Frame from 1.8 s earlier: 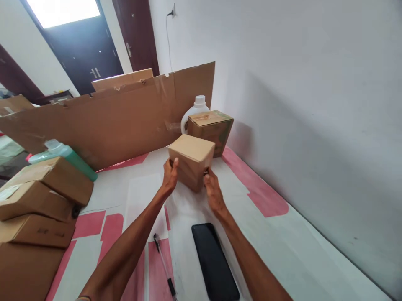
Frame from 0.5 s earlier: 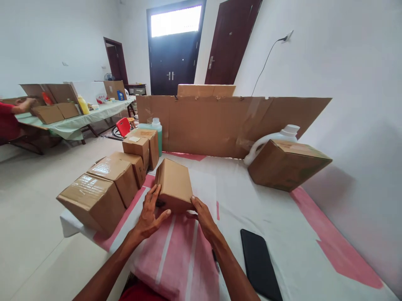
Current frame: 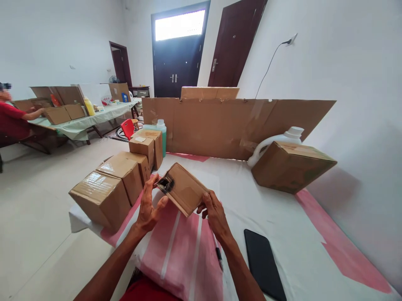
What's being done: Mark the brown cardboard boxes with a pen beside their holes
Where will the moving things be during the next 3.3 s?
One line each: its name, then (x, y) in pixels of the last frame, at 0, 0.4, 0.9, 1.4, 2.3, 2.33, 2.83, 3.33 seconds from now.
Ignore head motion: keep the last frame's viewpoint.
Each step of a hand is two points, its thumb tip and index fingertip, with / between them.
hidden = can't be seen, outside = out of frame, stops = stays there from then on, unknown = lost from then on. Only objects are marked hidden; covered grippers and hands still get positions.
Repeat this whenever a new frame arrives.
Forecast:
small plain brown cardboard box: (183, 189) (186, 196) (186, 242) (183, 251) (195, 248) (195, 249) (197, 254) (192, 254)
clear pen with black grip: (217, 251) (217, 251) (217, 251) (217, 251) (290, 262) (284, 260) (277, 248) (223, 223)
left hand: (165, 196)/(158, 176) (173, 189)/(170, 173) (177, 220)/(177, 199) (180, 231)/(171, 201) (187, 239)/(182, 204) (187, 239)/(182, 204) (190, 246)/(186, 209) (185, 234)/(177, 204)
right hand: (205, 193)/(198, 192) (200, 209)/(199, 207) (201, 237)/(209, 221) (187, 221)/(200, 202) (227, 232)/(223, 228) (220, 233)/(215, 229) (215, 227)/(212, 229) (227, 239)/(230, 248)

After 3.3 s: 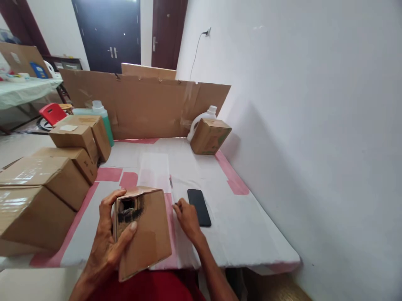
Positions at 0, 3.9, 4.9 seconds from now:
small plain brown cardboard box: (142, 232) (144, 203) (105, 162)
left hand: (132, 218)/(123, 192) (109, 211)/(120, 197) (96, 172)/(85, 169)
right hand: (175, 203)/(178, 208) (146, 230)/(148, 214) (107, 160)/(106, 162)

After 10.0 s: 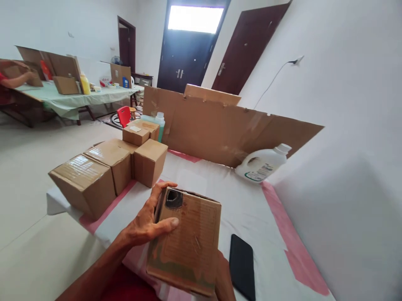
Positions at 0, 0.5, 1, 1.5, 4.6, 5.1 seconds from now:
brown cardboard box with green print: (185, 241) (188, 249) (189, 249) (190, 249) (187, 209) (177, 196)
clear pen with black grip: hidden (261, 257) (324, 252) hidden (201, 249) (201, 249)
left hand: (178, 221)/(175, 187) (187, 243)/(187, 199) (182, 240)/(182, 198) (179, 235)/(180, 196) (181, 189)/(180, 173) (166, 164)/(177, 167)
right hand: (201, 245)/(206, 258) (219, 232)/(221, 232) (281, 229)/(287, 239) (208, 242)/(210, 247) (255, 259)/(246, 261) unknown

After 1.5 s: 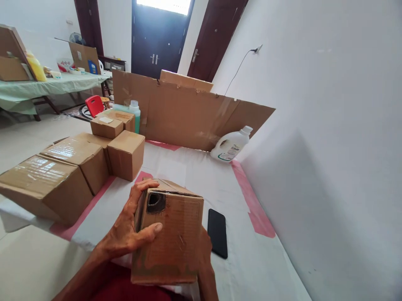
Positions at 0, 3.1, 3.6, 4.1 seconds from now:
brown cardboard box with green print: (168, 234) (166, 197) (157, 186) (163, 192)
left hand: (158, 223)/(157, 186) (157, 178)/(157, 162) (143, 155)/(155, 157) (135, 181)/(142, 179)
right hand: (190, 221)/(192, 224) (228, 226)/(221, 229) unknown

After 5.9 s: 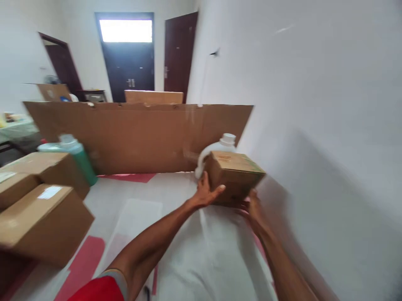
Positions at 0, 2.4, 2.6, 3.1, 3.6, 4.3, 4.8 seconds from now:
small plain brown cardboard box: (45, 224) outside outside outside outside outside outside
brown cardboard box with green print: (232, 178) (219, 196) stops
clear pen with black grip: (148, 293) (148, 293) (148, 293) (148, 293) outside outside hidden
right hand: (255, 190)/(240, 193) outside/(101, 254) outside/(106, 298) outside outside outside unknown

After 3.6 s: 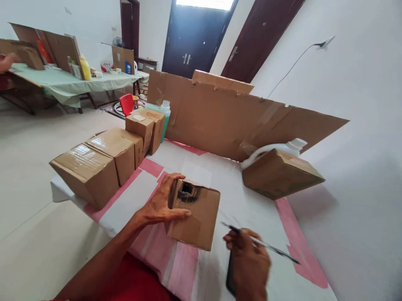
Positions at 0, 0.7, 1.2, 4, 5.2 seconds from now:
small plain brown cardboard box: (193, 214) (196, 220) (198, 220) (182, 192) (190, 188)
clear pen with black grip: (260, 242) (254, 238) (328, 273) hidden (212, 225)
black smartphone: (231, 274) (231, 274) (231, 274) (193, 243) (249, 256)
left hand: (190, 215)/(186, 179) (194, 223)/(192, 185) (196, 225)/(194, 187) (189, 212)/(187, 183) unknown
right hand: (238, 228)/(238, 233) (227, 218)/(222, 216) (278, 227)/(272, 228) (220, 234)/(181, 225) (196, 216)/(200, 205)

